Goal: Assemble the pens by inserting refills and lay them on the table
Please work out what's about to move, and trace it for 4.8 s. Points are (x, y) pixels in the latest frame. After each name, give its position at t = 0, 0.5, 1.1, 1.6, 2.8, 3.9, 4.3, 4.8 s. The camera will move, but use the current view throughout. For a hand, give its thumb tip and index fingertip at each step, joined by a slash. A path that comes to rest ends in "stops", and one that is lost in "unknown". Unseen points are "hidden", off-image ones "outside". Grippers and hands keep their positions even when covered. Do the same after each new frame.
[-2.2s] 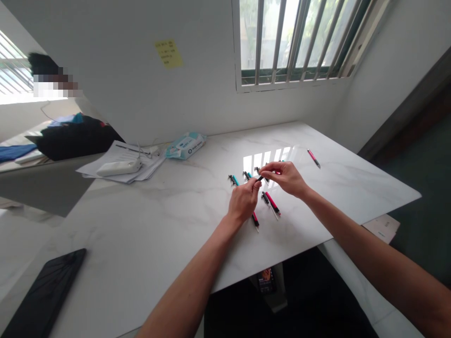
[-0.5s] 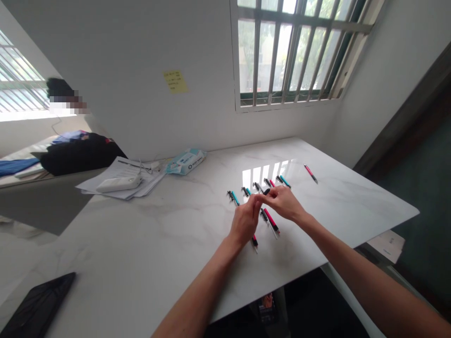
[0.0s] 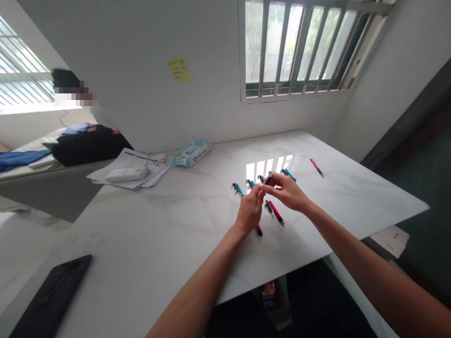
black clicker top of grey pen: (268, 179) (265, 180) (261, 177) (261, 175) (271, 145) (287, 195) stops
thin refill of grey pen: hidden hidden hidden hidden hidden hidden (272, 186) (292, 174)
left hand: (264, 189)/(264, 198) (261, 188)/(262, 197) (260, 186)/(262, 194) (259, 182)/(262, 193) (265, 186)/(269, 189) (268, 186)/(268, 188) (272, 191)/(272, 192) (275, 193)/(274, 195)
right hand: (262, 188)/(267, 190) (263, 187)/(260, 177) (259, 183)/(257, 173) (259, 181)/(257, 170) (271, 151)/(271, 143) (290, 194)/(288, 193) (274, 190)/(270, 188) (289, 177)/(287, 179)

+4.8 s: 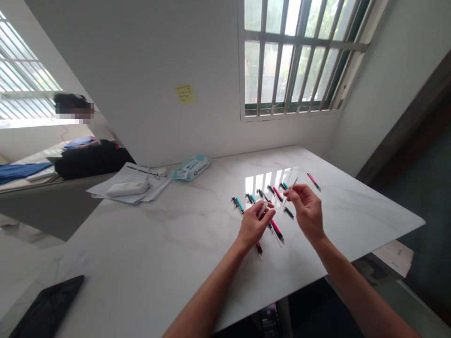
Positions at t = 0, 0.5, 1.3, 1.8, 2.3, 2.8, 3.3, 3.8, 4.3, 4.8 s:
grey pen barrel with black grip: (263, 211) (250, 204) (271, 203) (299, 191) (301, 193) (325, 186) (315, 191) (319, 192) (329, 177) (319, 202)
thin refill of grey pen: (290, 191) (271, 211) (300, 218) (299, 219) stops
left hand: (275, 209)/(273, 210) (266, 202)/(264, 205) (269, 208)/(266, 212) (280, 207)/(280, 203) (282, 205)/(277, 204) (292, 200)/(295, 202) (280, 196)/(279, 196) (282, 198)/(278, 196) (284, 201)/(280, 201) (287, 204)/(287, 203)
right hand: (287, 192)/(286, 194) (272, 215)/(272, 217) (301, 211)/(298, 212) (301, 211)/(290, 208) (301, 209)/(292, 208) (301, 208)/(293, 205) (306, 204)/(302, 201) (293, 200)/(291, 200) (303, 185)/(302, 185) (304, 213)/(305, 213)

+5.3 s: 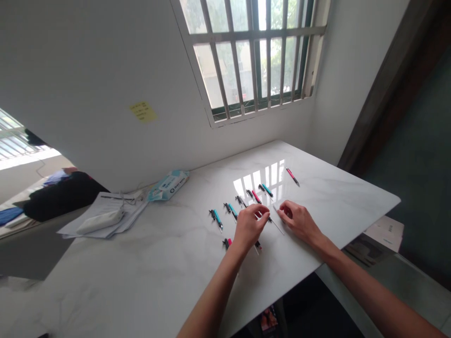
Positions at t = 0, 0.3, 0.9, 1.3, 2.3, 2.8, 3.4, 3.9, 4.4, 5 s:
grey pen barrel with black grip: (280, 212) (279, 211) (275, 217) (271, 219) (262, 231) stops
red pen barrel with black grip: (292, 177) (292, 177) (292, 177) (292, 177) (281, 168) (224, 209) (227, 212) (227, 214) (223, 218) (224, 210)
black clicker top of red pen: hidden hidden hidden hidden (272, 159) hidden hidden hidden (221, 236) hidden
small silver pen tip: hidden hidden hidden hidden hidden hidden hidden hidden (251, 192) (276, 206)
left hand: (268, 214)/(270, 216) (265, 226)/(270, 225) (266, 224)/(270, 218) (249, 215)/(249, 215) (229, 214)/(231, 214) (226, 210)/(225, 206) (229, 213)/(230, 212) (230, 209)/(232, 211) (225, 208)/(228, 206) (226, 209)/(227, 201)
right hand: (279, 212)/(282, 215) (281, 211)/(278, 211) (279, 213)/(278, 214) (278, 214)/(277, 220) (283, 176)/(285, 179) (222, 207)/(228, 209) (227, 207)/(228, 200) (227, 208)/(232, 206) (253, 195)/(255, 189) (279, 205)/(278, 204)

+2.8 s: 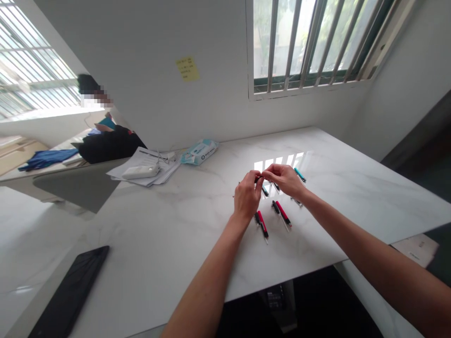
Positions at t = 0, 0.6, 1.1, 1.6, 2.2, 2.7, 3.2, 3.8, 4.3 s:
red pen barrel with black grip: (259, 177) (260, 181) (261, 182) (257, 186) (257, 179) (259, 179) (262, 175) (267, 180) (268, 180)
black clicker top of red pen: hidden hidden hidden (254, 200) hidden hidden hidden (276, 172) (276, 173)
small silver pen tip: hidden hidden hidden (293, 166) (310, 187) stops
left hand: (263, 178)/(261, 175) (264, 182)/(263, 182) (267, 178)/(266, 181) (263, 175)/(264, 175) (263, 177)/(263, 170) (263, 180)/(261, 175) (266, 176)/(267, 175) (270, 182)/(270, 190) (273, 183)/(273, 191)
right hand: (262, 173)/(264, 178) (265, 174)/(264, 170) (266, 175)/(267, 176) (294, 168)/(296, 164) (312, 187)/(310, 186) (314, 204)/(310, 206) (309, 201)/(308, 203) (267, 176)/(277, 186) (271, 179)/(270, 181)

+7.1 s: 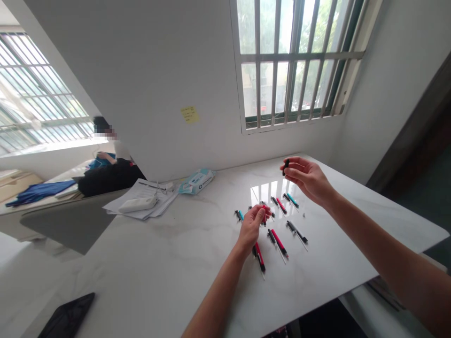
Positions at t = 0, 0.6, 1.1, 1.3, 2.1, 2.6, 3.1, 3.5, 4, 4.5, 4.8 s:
red pen barrel with black grip: (264, 210) (246, 208) (245, 208) (244, 207) (241, 207) (242, 207) (245, 207) (244, 206) (245, 207) (242, 202) (239, 200)
black clicker top of red pen: (285, 166) (302, 198) (309, 213) stops
left hand: (266, 208)/(270, 212) (256, 205)/(254, 212) (254, 205)/(254, 211) (253, 204)/(252, 210) (250, 203)/(250, 209) (250, 204)/(250, 209) (255, 205)/(253, 210) (254, 204)/(253, 210) (255, 204)/(253, 210) (247, 200)/(248, 198) (247, 201)/(246, 196)
right hand: (285, 172)/(284, 164) (302, 201)/(299, 194) (309, 216)/(305, 211) (310, 217)/(305, 212) (268, 216)/(260, 211) (275, 209)/(269, 209) (316, 212)/(315, 206) (315, 213)/(315, 209) (314, 214)/(313, 212) stops

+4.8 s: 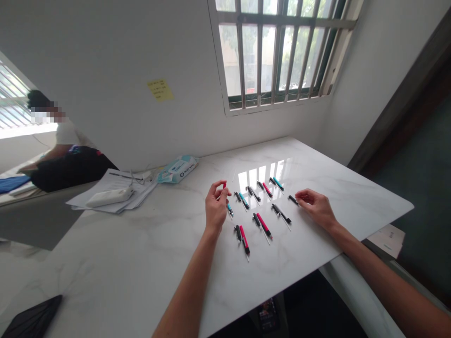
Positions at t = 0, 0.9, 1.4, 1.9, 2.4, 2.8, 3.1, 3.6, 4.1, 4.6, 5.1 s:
red pen barrel with black grip: (219, 188) (221, 200) (203, 207) (204, 209) (217, 209) stops
thin refill of red pen: hidden hidden hidden hidden hidden hidden hidden hidden hidden (244, 198) (235, 185)
left hand: (228, 188)/(227, 183) (226, 208)/(224, 208) (213, 206)/(210, 210) (213, 208)/(209, 215) (226, 207)/(224, 213) (227, 207)/(224, 212) (226, 207)/(224, 212) (223, 205)/(220, 211) (223, 206)/(221, 212) (222, 208)/(221, 213) (222, 210)/(223, 214)
right hand: (296, 199)/(296, 198) (296, 197)/(296, 198) (294, 197)/(293, 197) (252, 197)/(244, 197) (255, 193)/(246, 188) (252, 197)/(243, 194) (251, 196)/(243, 194) (282, 198)/(274, 196) (271, 201)/(265, 200) (250, 200)/(242, 200) (240, 179)/(231, 177)

